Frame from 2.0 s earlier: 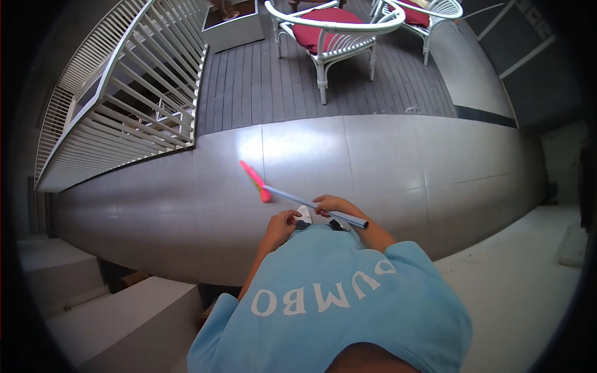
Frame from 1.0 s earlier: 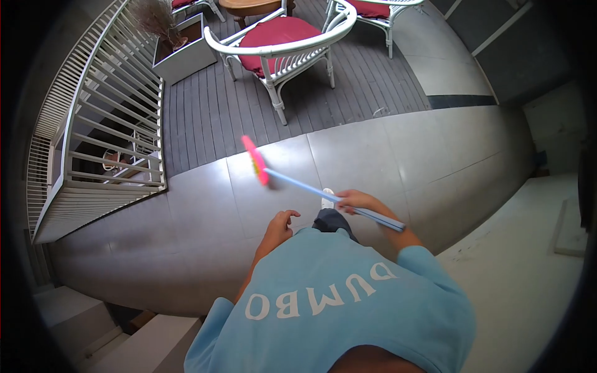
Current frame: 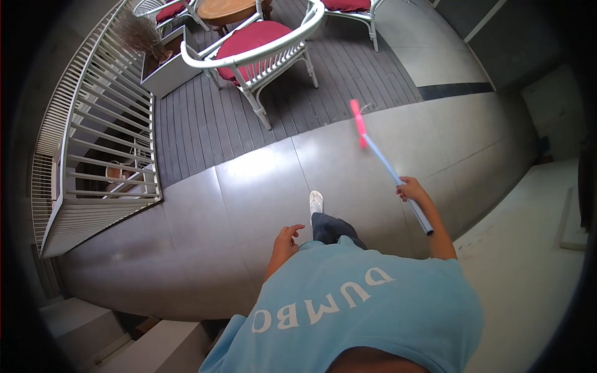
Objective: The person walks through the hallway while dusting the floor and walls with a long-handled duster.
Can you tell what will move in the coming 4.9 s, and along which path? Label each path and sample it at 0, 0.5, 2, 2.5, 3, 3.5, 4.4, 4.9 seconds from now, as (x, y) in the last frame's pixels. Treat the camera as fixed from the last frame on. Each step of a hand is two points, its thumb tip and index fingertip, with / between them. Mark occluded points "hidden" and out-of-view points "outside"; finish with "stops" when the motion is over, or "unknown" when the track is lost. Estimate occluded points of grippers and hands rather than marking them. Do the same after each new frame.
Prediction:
pink broom with light blue handle: (382, 160) (297, 263) (401, 153) (459, 146) (439, 258) (390, 262) (495, 149) (484, 202)
left hand: (294, 246)/(303, 228) (298, 300)/(305, 286) (386, 178)/(394, 170) (406, 134)/(421, 135) (477, 253)/(465, 250) (405, 237)/(400, 237) (485, 126)/(483, 128) (482, 180)/(479, 184)
right hand: (398, 187)/(396, 183) (325, 271)/(319, 262) (414, 172)/(412, 173) (454, 167)/(452, 163) (447, 255)/(436, 254) (399, 247)/(397, 244) (442, 213)/(442, 211) (471, 214)/(471, 213)

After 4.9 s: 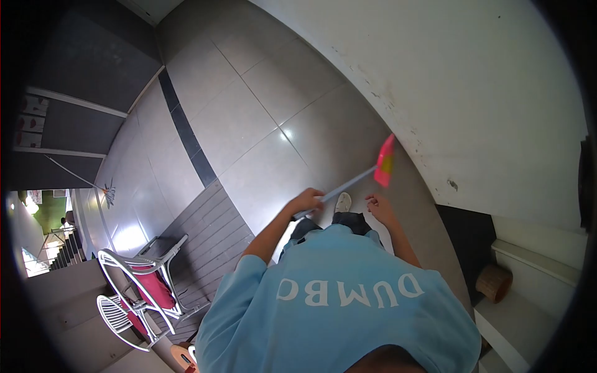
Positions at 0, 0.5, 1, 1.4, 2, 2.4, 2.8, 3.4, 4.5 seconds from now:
pink broom with light blue handle: (349, 184) (208, 151) (254, 125) (264, 96) (188, 146) (229, 218) (248, 234) (162, 170) (342, 354)
left hand: (322, 207)/(324, 196) (204, 174)/(205, 172) (224, 148)/(232, 141) (250, 109)/(253, 107) (187, 166)/(187, 167) (192, 235)/(201, 226) (213, 233)/(221, 227) (153, 184)/(150, 186) (365, 341)/(371, 335)
right hand: (370, 204)/(367, 199) (323, 189)/(322, 185) (288, 186)/(289, 182) (287, 206)/(287, 202) (283, 229)/(283, 224) (279, 266)/(278, 262) (276, 273)/(276, 267) (222, 239)/(223, 235) (343, 336)/(345, 332)

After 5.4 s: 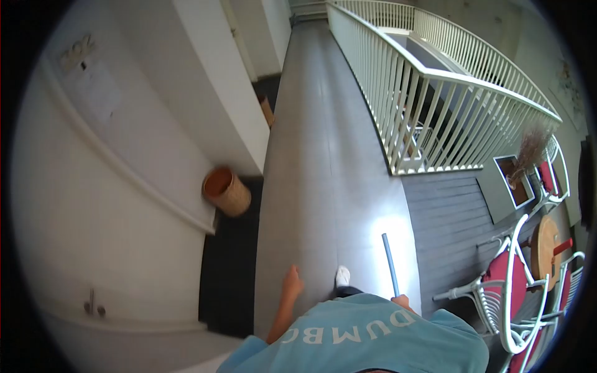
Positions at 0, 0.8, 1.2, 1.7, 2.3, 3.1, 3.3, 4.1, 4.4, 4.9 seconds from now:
pink broom with light blue handle: (395, 283) (335, 127) (336, 119) (320, 71) (304, 50) (306, 37) (306, 33) (314, 29) (315, 24) (317, 22)
left hand: (298, 279)/(297, 269) (263, 196)/(261, 198) (282, 113)/(283, 112) (276, 97)/(275, 99) (275, 58)/(275, 60) (278, 46)/(277, 48) (281, 42)/(280, 44) (294, 33)/(293, 35) (295, 32)/(294, 33) (304, 28)/(303, 29)
right hand: (391, 299)/(393, 302) (334, 130)/(337, 133) (334, 120)/(337, 124) (317, 72)/(320, 75) (302, 49)/(303, 50) (304, 37)/(305, 38) (305, 33)/(305, 34) (313, 29)/(313, 29) (314, 24)/(314, 24) (316, 22)/(316, 22)

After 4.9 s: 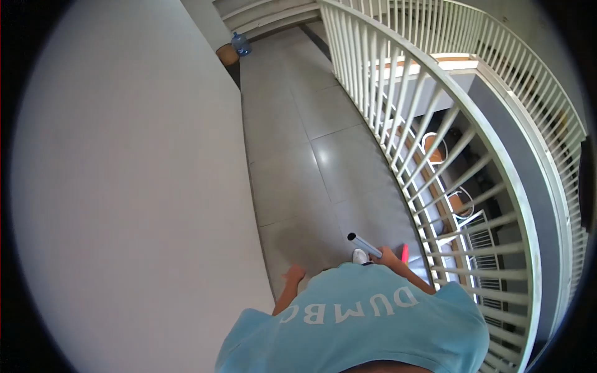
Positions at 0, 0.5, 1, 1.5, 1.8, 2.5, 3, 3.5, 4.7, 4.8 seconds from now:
pink broom with light blue handle: (376, 253) (317, 132) (299, 76) (283, 42) (282, 26) (286, 3) (304, 6) outside stops
left hand: (302, 270)/(297, 268) (267, 191)/(264, 193) (264, 99)/(262, 99) (258, 88)/(257, 90) (259, 61)/(257, 62) outside (292, 1)/(294, 1) outside outside outside
right hand: (370, 255)/(373, 256) (317, 135)/(313, 133) (296, 78)/(294, 77) (280, 43)/(281, 44) (276, 30)/(275, 30) (283, 13)/(284, 13) (302, 14)/(303, 15) outside outside outside

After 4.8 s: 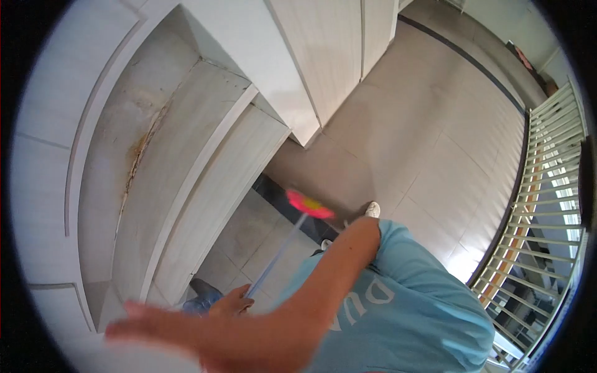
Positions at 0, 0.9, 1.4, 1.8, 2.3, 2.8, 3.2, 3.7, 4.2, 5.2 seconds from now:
pink broom with light blue handle: (277, 256) (395, 119) (392, 89) (442, 95) (426, 173) (424, 200) (472, 121) (495, 175) (479, 238) (534, 262)
left hand: (255, 298)/(256, 292) (372, 141)/(374, 136) (374, 95)/(373, 96) (424, 98)/(423, 98) (411, 141)/(417, 154) (420, 171)/(422, 183) (458, 102)/(461, 107) (484, 138)/(487, 149) (482, 213)/(478, 218) (551, 236)/(545, 240)
right hand: (191, 364)/(122, 332) (512, 57)/outside (442, 30)/(430, 9) (416, 143)/(418, 143) (356, 235)/(354, 235) (354, 213)/(353, 214) (417, 193)/(417, 195) (445, 197)/(451, 205) (460, 243)/(463, 248) (527, 242)/(531, 238)

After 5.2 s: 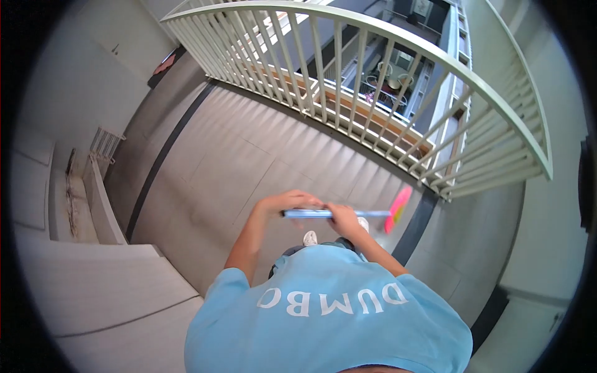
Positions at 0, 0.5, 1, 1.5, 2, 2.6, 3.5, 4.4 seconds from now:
pink broom with light blue handle: (359, 214) (423, 210) (341, 131) (315, 121) (232, 95) (234, 120) (252, 177) (182, 252)
left hand: (314, 207)/(322, 205) (421, 200)/(424, 194) (345, 127)/(341, 114) (300, 105)/(299, 101) (251, 92)/(250, 86) (238, 134)/(239, 135) (263, 173)/(262, 170) (172, 235)/(174, 236)
right hand: (329, 218)/(324, 207) (415, 219)/(414, 215) (330, 149)/(329, 148) (316, 130)/(316, 130) (243, 100)/(241, 100) (253, 140)/(252, 144) (277, 183)/(275, 187) (203, 253)/(203, 255)

